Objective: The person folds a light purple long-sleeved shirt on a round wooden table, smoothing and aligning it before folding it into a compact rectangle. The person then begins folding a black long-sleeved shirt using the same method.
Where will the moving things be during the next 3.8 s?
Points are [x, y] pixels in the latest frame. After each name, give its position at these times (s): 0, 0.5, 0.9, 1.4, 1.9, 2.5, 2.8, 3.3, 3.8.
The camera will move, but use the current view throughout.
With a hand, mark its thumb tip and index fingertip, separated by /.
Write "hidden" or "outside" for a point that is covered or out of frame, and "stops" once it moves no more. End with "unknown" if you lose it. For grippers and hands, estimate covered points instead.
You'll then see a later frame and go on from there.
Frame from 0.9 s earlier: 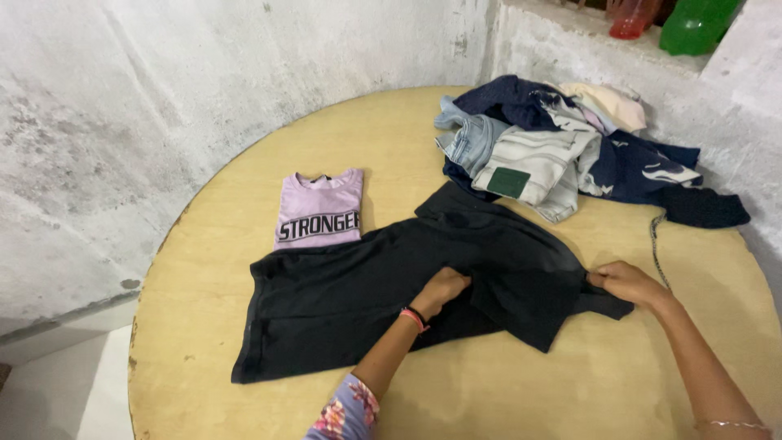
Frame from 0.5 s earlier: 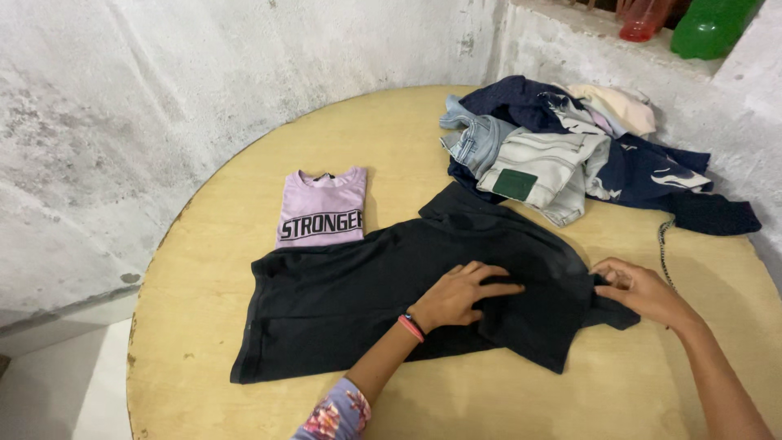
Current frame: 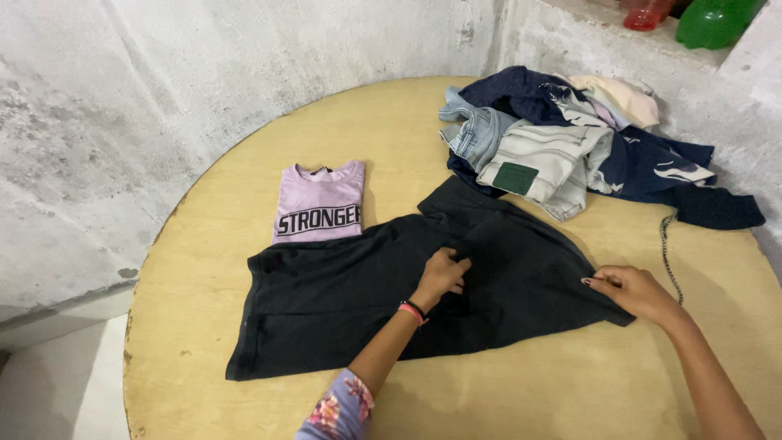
black long-sleeved shirt: [425, 284] [430, 285] [435, 288] [443, 288] stops
left hand: [469, 256]/[456, 255] [426, 302]/[410, 300] [403, 306]/[391, 308] [406, 307]/[397, 308] [409, 312]/[398, 307] [408, 314]/[398, 310] [409, 314]/[399, 310] [401, 307]/[390, 307] [321, 300]/[310, 306]
right hand: [588, 284]/[594, 289] [635, 311]/[633, 307] [629, 302]/[636, 300] [573, 252]/[586, 252] [543, 251]/[571, 245] [543, 239]/[551, 231] [485, 264]/[488, 246] [501, 238]/[512, 230] [477, 288]/[478, 277]

